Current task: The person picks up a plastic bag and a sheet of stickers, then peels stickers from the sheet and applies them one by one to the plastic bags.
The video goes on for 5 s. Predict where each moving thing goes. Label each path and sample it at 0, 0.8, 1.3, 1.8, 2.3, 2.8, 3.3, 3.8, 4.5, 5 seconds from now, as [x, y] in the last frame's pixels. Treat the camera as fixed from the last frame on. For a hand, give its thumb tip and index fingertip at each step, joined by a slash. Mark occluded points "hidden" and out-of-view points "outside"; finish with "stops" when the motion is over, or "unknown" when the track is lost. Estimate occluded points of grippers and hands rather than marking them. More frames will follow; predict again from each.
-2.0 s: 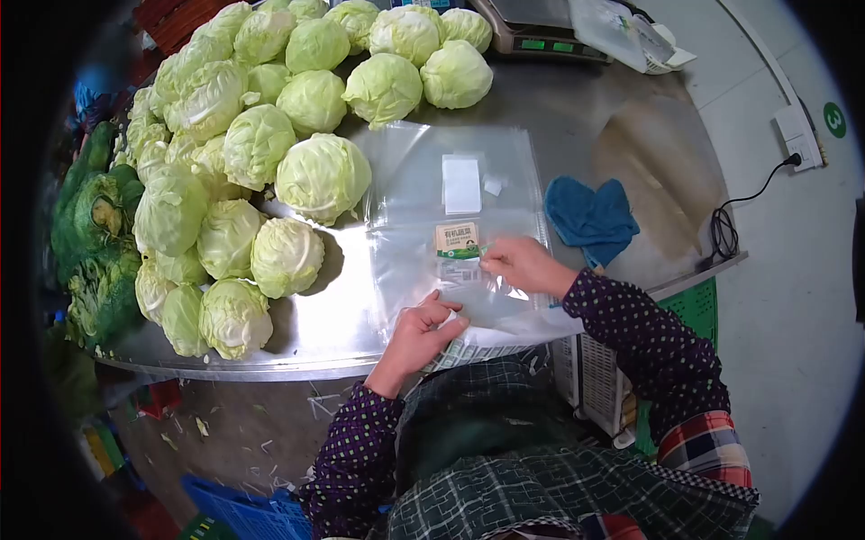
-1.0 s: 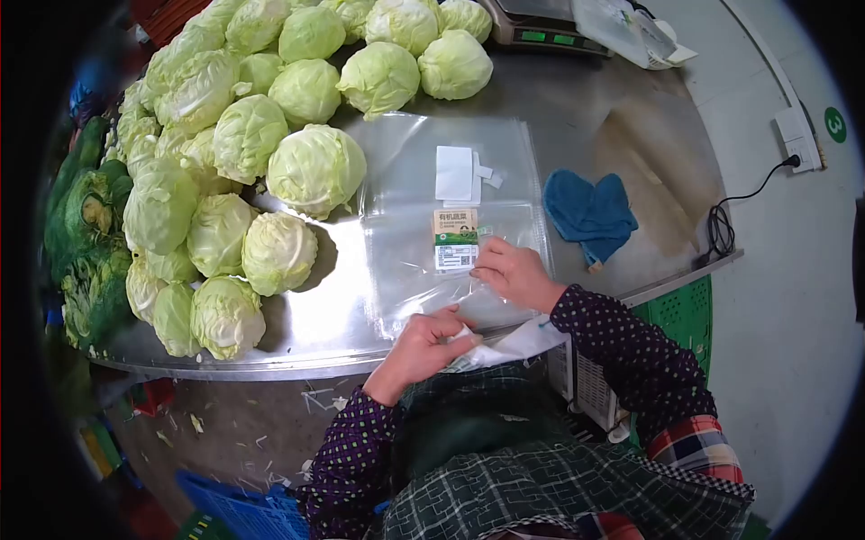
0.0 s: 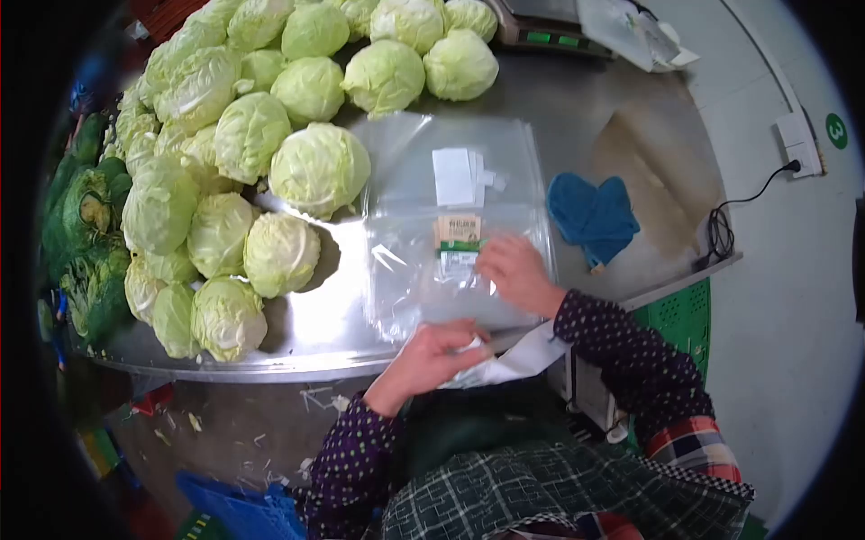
sheet of green stickers: [500, 364] [492, 350] [495, 340] [481, 349] [485, 346] [489, 367] [499, 346] [492, 351] [498, 350] [505, 354]
clear labeled plastic bag: [458, 254] [462, 179] [462, 179] hidden hidden hidden hidden hidden hidden hidden
clear labeled plastic bag: hidden [459, 259] [459, 256] [469, 177] stops
left hand: [475, 341]/[461, 351] [466, 316]/[461, 302] [463, 325]/[460, 316] [421, 286]/[430, 287] [427, 311]/[431, 305] [425, 319]/[426, 315] [448, 309]/[449, 301] [457, 311]/[451, 306] [466, 345]/[462, 319] [469, 374]/[472, 347]
right hand: [480, 274]/[483, 266] [472, 303]/[471, 298] [499, 266]/[511, 246] [491, 295]/[491, 266] [506, 322]/[500, 311] [526, 329]/[512, 314] [466, 296]/[458, 281] [457, 295]/[459, 286] [507, 248]/[509, 252] [482, 289]/[490, 278]

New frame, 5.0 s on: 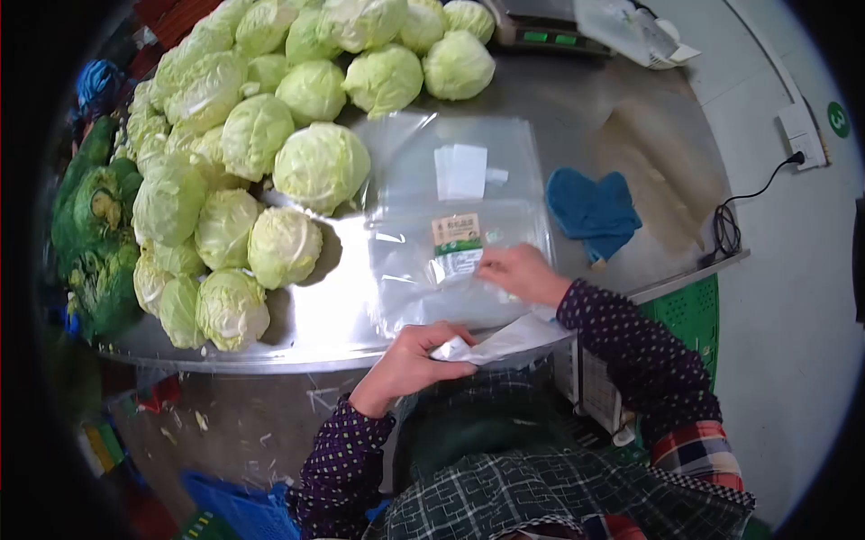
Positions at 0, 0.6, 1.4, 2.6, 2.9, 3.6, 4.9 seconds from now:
sheet of green stickers: [500, 346] [479, 341] [485, 343] [488, 340] [500, 354] [485, 342] [482, 342]
clear labeled plastic bag: [457, 256] [459, 171] hidden hidden hidden hidden hidden
clear labeled plastic bag: hidden [457, 254] [445, 170] hidden hidden hidden hidden
clear labeled plastic bag: hidden hidden [455, 253] [447, 171] stops
left hand: [464, 365]/[467, 338] [448, 325]/[446, 304] [453, 324]/[451, 307] [442, 313]/[444, 301] [446, 317]/[450, 311] [446, 318]/[449, 306] [442, 315]/[442, 295]
right hand: [479, 282]/[489, 272] [494, 243]/[514, 217] [498, 237]/[510, 210] [494, 303]/[487, 277] [504, 313]/[499, 306] [481, 311]/[467, 283] [471, 298]/[443, 263]

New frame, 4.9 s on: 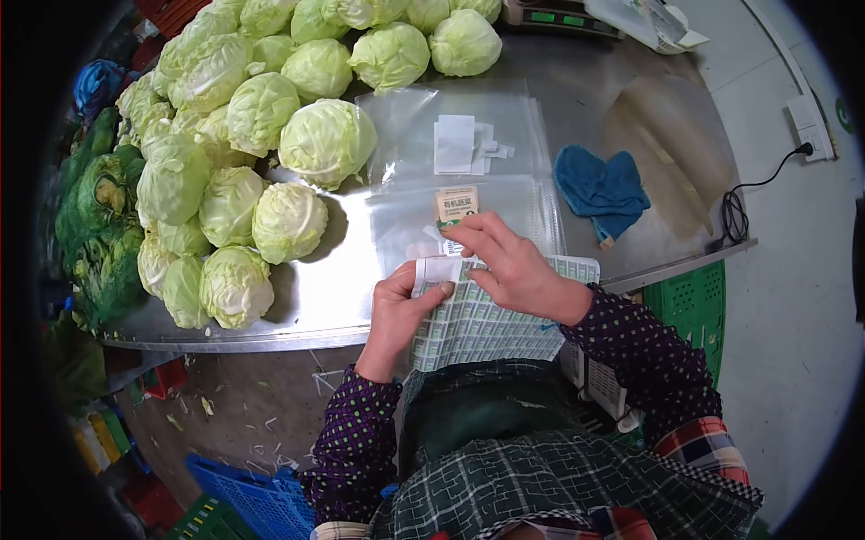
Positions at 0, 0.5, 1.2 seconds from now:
left hand: [448, 289]/[448, 268] [444, 283]/[444, 275] [441, 303]/[448, 287]
right hand: [478, 270]/[449, 233] [472, 272]/[439, 248] [504, 247]/[503, 189]

